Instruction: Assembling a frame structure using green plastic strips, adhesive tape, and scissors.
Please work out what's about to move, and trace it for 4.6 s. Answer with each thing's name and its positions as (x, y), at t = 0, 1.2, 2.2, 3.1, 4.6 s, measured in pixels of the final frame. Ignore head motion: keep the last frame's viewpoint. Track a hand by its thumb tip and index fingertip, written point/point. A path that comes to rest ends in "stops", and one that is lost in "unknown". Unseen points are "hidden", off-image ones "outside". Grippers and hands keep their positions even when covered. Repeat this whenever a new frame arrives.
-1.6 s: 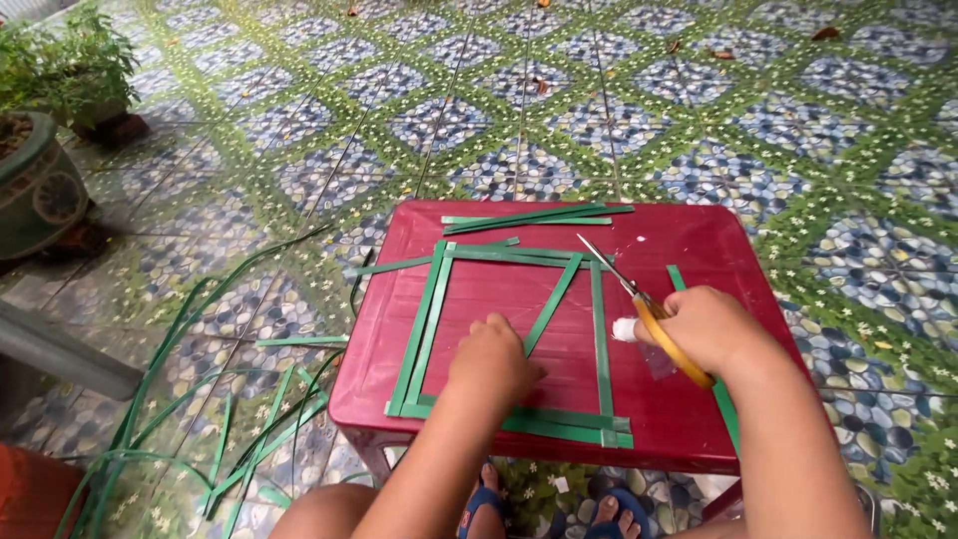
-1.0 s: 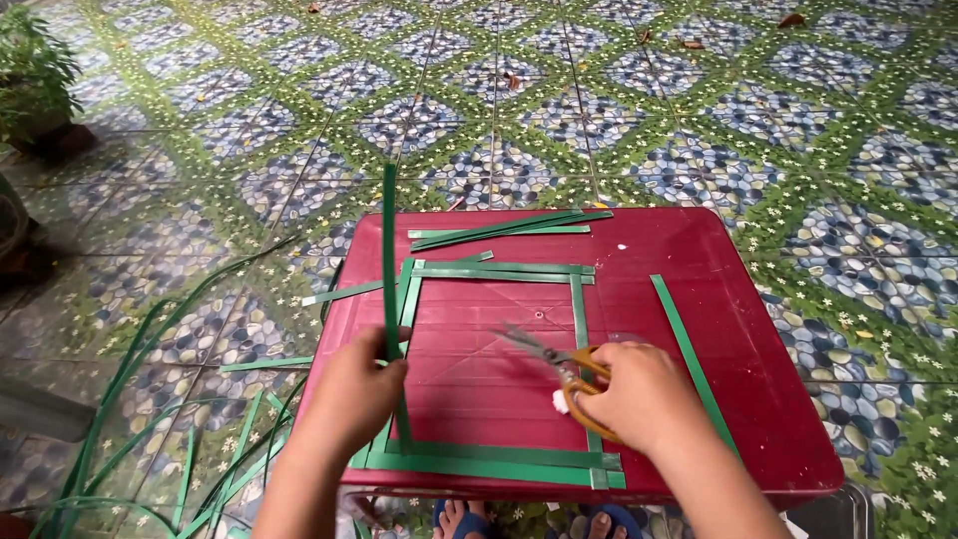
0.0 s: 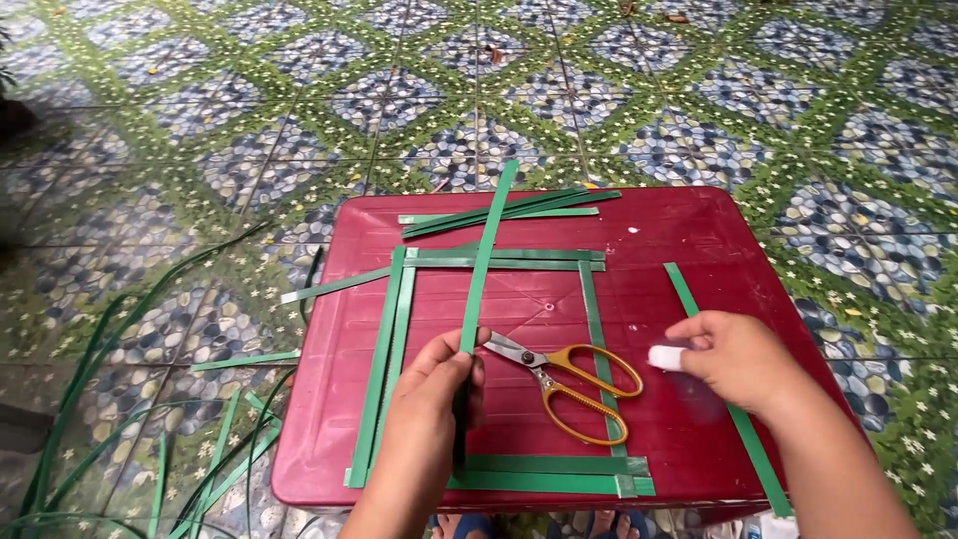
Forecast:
green plastic strip: (474, 307) (526, 322) (516, 279) (554, 380) (588, 375)
clear plastic disc with white tape wrap: (674, 364) (531, 444) (626, 378) (576, 455) (638, 457)
left hand: (465, 357)/(489, 332) (538, 408)/(543, 351) (498, 370)/(531, 358) (526, 387)/(512, 379) (523, 390)/(546, 367)
right hand: (683, 360)/(669, 339) (565, 396)/(555, 359) (619, 360)/(603, 343) (595, 390)/(569, 373) (588, 382)/(582, 364)

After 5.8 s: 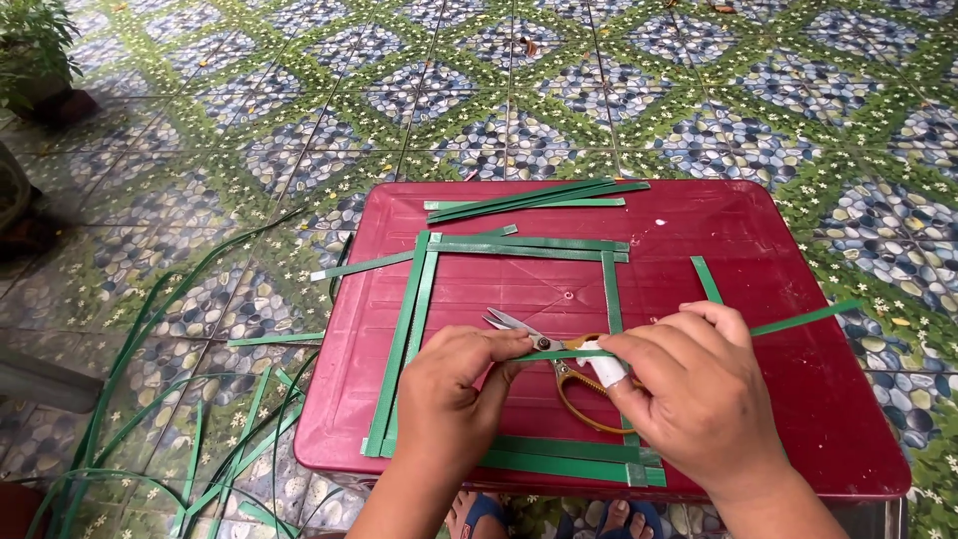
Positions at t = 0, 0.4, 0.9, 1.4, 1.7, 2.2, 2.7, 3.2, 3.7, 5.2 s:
green plastic strip: (602, 353) (582, 363) (581, 349) (587, 343) (579, 347) (573, 354) (577, 347) (576, 354) (572, 353) (568, 351)
clear plastic disc with white tape wrap: (605, 367) (590, 374) (592, 361) (596, 355) (595, 360) (578, 366) (583, 361) (576, 366) (582, 365) (584, 362)
left hand: (525, 360)/(532, 346) (534, 388)/(559, 348) (537, 370)/(555, 341) (508, 369)/(547, 339) (478, 359)/(520, 339) (525, 362)/(540, 358) (533, 366)/(534, 369) (526, 369)/(540, 360) (522, 376)/(546, 363) (508, 363)/(526, 361)
right hand: (602, 365)/(604, 349) (597, 370)/(589, 350) (609, 359)/(594, 339) (605, 351)/(600, 337) (596, 359)/(595, 347) (585, 357)/(581, 348) (586, 353)/(598, 349) (580, 356)/(599, 357) (588, 356)/(589, 353) (589, 356)/(598, 347)

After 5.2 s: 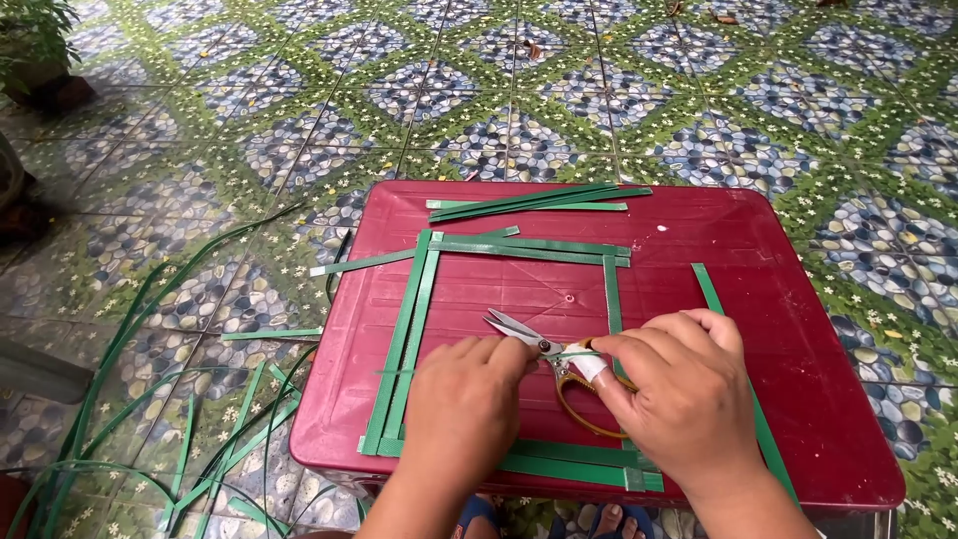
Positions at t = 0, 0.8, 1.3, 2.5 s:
green plastic strip: (569, 353) (557, 353) (549, 353) (558, 359)
left hand: (509, 364)/(526, 362) (510, 365)/(537, 351) (493, 364)/(528, 350) (529, 364)/(543, 355)

